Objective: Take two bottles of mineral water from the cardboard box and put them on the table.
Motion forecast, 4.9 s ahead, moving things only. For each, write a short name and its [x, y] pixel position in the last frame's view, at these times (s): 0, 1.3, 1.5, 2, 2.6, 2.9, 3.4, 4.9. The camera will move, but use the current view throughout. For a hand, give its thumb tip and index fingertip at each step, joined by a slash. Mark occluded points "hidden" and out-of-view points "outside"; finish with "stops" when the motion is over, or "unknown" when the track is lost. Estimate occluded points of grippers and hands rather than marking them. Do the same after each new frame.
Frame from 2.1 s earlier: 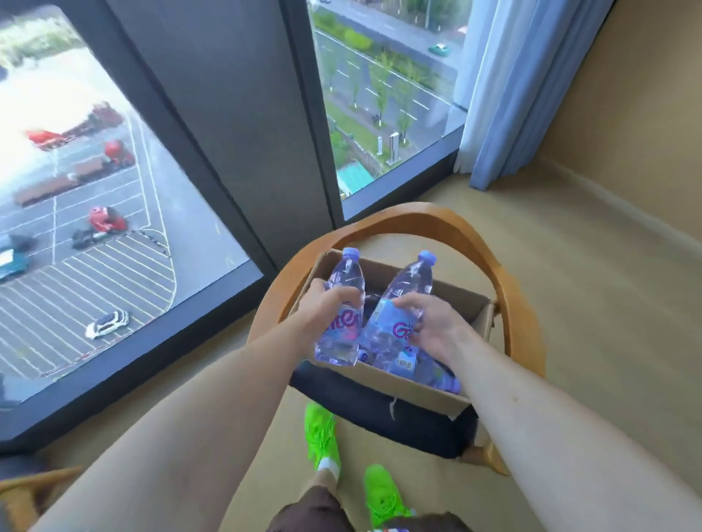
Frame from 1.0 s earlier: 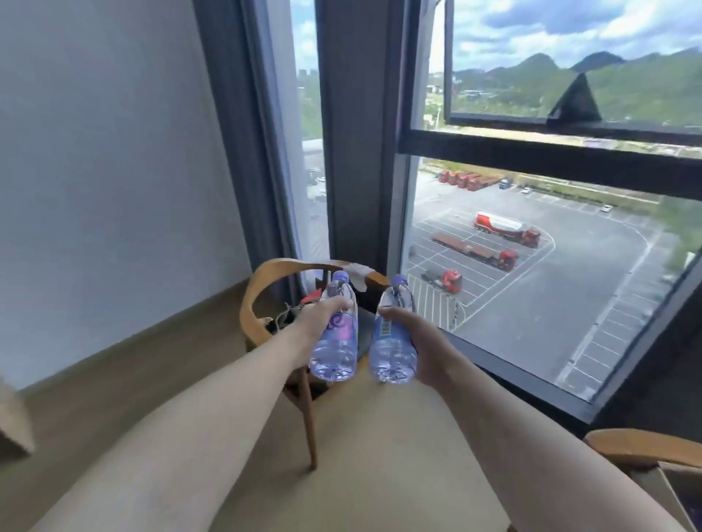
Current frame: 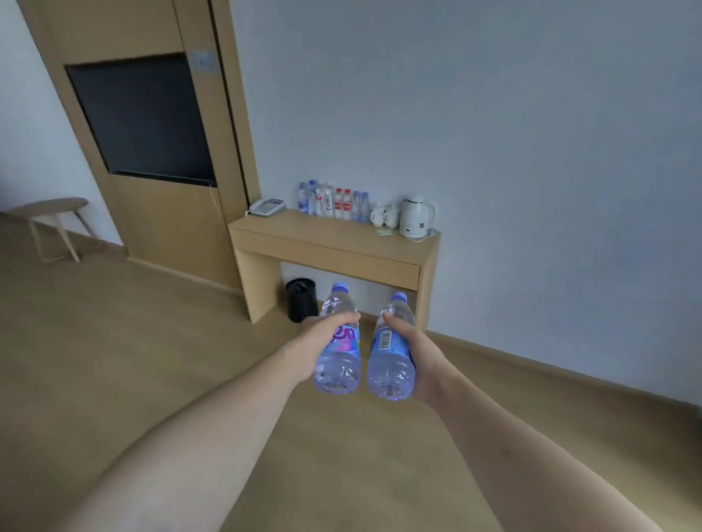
clear water bottle with blue Ganten label: [339, 341] [250, 225] [253, 217] [256, 196] [252, 185] [260, 191] [279, 190] [291, 187]
clear water bottle with blue Ganten label: [393, 349] [273, 225] [273, 216] [274, 195] [265, 187] [268, 193] [283, 194] [283, 194]
left hand: [365, 318]/[354, 334] [259, 206]/[260, 223] [263, 202]/[261, 215] [261, 179]/[262, 194] [259, 174]/[258, 182] [266, 183]/[265, 185] [284, 187]/[283, 186] [287, 182]/[286, 184]
right hand: [375, 320]/[373, 337] [267, 209]/[265, 225] [266, 202]/[265, 217] [270, 181]/[270, 195] [266, 176]/[267, 187] [270, 184]/[274, 192] [280, 193]/[286, 193] [279, 193]/[290, 193]

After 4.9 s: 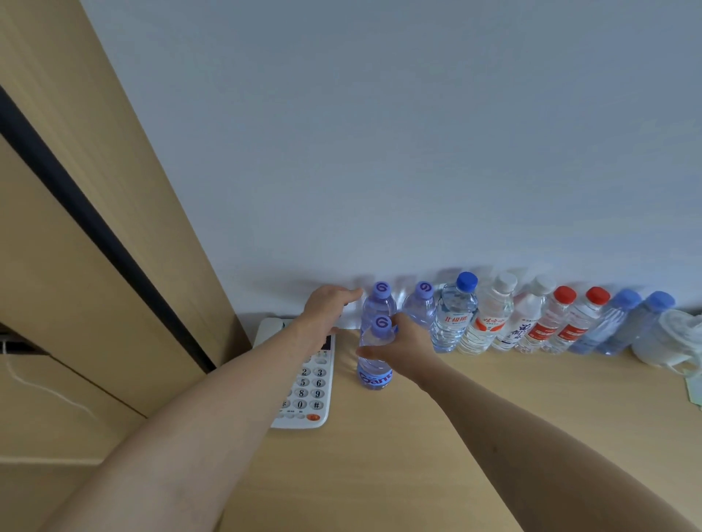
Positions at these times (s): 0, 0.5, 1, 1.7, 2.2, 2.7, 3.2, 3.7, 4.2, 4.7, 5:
left hand: [360, 289]/[354, 295] [406, 297]/[388, 286] outside/[684, 425] unknown
right hand: [358, 351]/[384, 329] [409, 367]/[435, 338] [690, 529]/outside unknown

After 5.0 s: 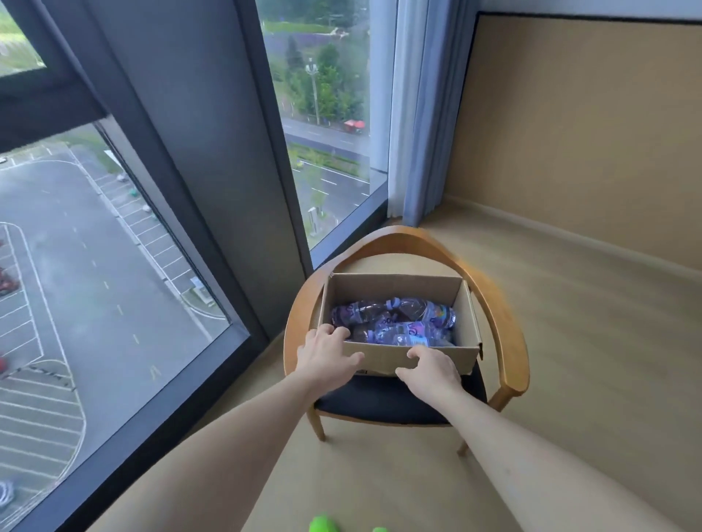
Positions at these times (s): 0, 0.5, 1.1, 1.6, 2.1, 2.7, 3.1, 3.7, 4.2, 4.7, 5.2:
clear water bottle with blue Ganten label: hidden [362, 345] [362, 345] [361, 346] [365, 349] [357, 329] [365, 293] [329, 214] [266, 207] [36, 531] hidden
clear water bottle with blue Ganten label: hidden [423, 347] [423, 347] [424, 346] [421, 342] [408, 338] [397, 301] [366, 201] [316, 187] [142, 400] hidden
left hand: [361, 348]/[348, 331] [363, 312]/[356, 305] [359, 346]/[356, 338] [367, 355]/[360, 345] [367, 353]/[368, 343] [365, 327]/[362, 324] [365, 273]/[369, 287] [326, 182]/[338, 204] [255, 157]/[267, 187] outside unknown
right hand: [398, 366]/[409, 351] [402, 322]/[413, 317] [419, 339]/[420, 335] [417, 351]/[418, 338] [406, 350]/[417, 337] [395, 335]/[405, 339] [385, 293]/[387, 290] [355, 190]/[355, 209] [304, 172]/[295, 196] [85, 422]/[79, 418] unknown

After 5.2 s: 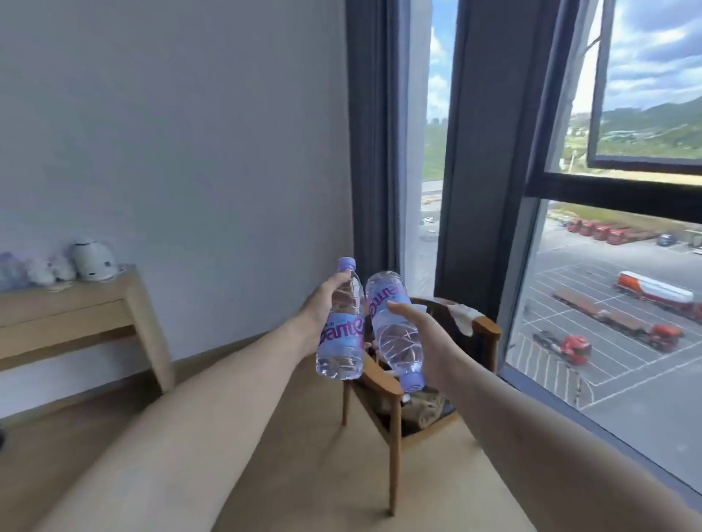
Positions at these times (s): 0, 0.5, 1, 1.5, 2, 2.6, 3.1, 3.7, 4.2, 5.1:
clear water bottle with blue Ganten label: [341, 321] [83, 362] outside outside outside outside outside outside outside outside
clear water bottle with blue Ganten label: [395, 329] [157, 344] [30, 306] outside outside outside outside outside outside outside
left hand: [355, 276]/[360, 306] [103, 312]/[120, 340] outside outside outside outside outside outside outside outside
right hand: [383, 311]/[380, 332] [141, 330]/[153, 347] [7, 296]/[19, 316] outside outside outside outside outside outside outside

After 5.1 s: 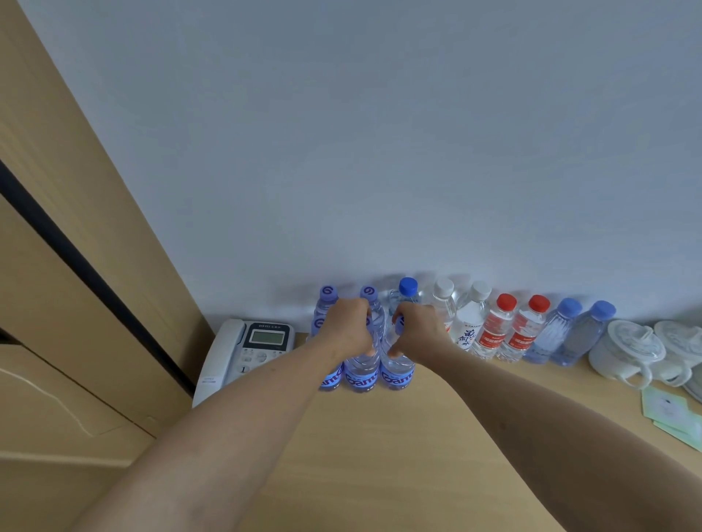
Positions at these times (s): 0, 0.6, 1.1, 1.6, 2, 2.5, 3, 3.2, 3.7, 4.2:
clear water bottle with blue Ganten label: [362, 358] [360, 371] [364, 374] hidden hidden hidden hidden hidden hidden hidden
left hand: [366, 345]/[365, 323] [376, 345]/[385, 325] [546, 437]/[550, 401] outside unknown
right hand: [389, 355]/[398, 327] [429, 370]/[424, 341] [616, 496]/[605, 455] unknown

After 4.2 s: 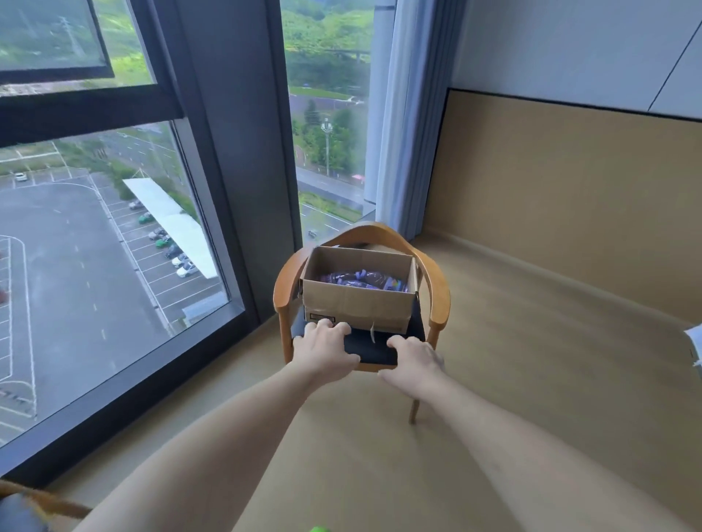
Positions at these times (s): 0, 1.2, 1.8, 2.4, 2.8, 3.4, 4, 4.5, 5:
clear water bottle with blue Ganten label: hidden [338, 282] [338, 282] [337, 282] [336, 282] [332, 239] [250, 223] [54, 368] hidden
clear water bottle with blue Ganten label: hidden [364, 290] [364, 290] [362, 294] [361, 292] [354, 249] [279, 219] [124, 323] outside
left hand: [356, 354]/[348, 332] [346, 254]/[342, 249] [341, 274]/[340, 266] [333, 287]/[338, 274] [334, 287]/[338, 274] [339, 239]/[331, 237] [254, 226]/[245, 221] [58, 321]/[69, 338] unknown
right hand: [379, 368]/[387, 340] [362, 260]/[367, 256] [355, 284]/[361, 276] [358, 303]/[361, 288] [361, 299]/[358, 286] [345, 248]/[352, 244] [264, 212]/[260, 222] [81, 336]/[69, 355] unknown

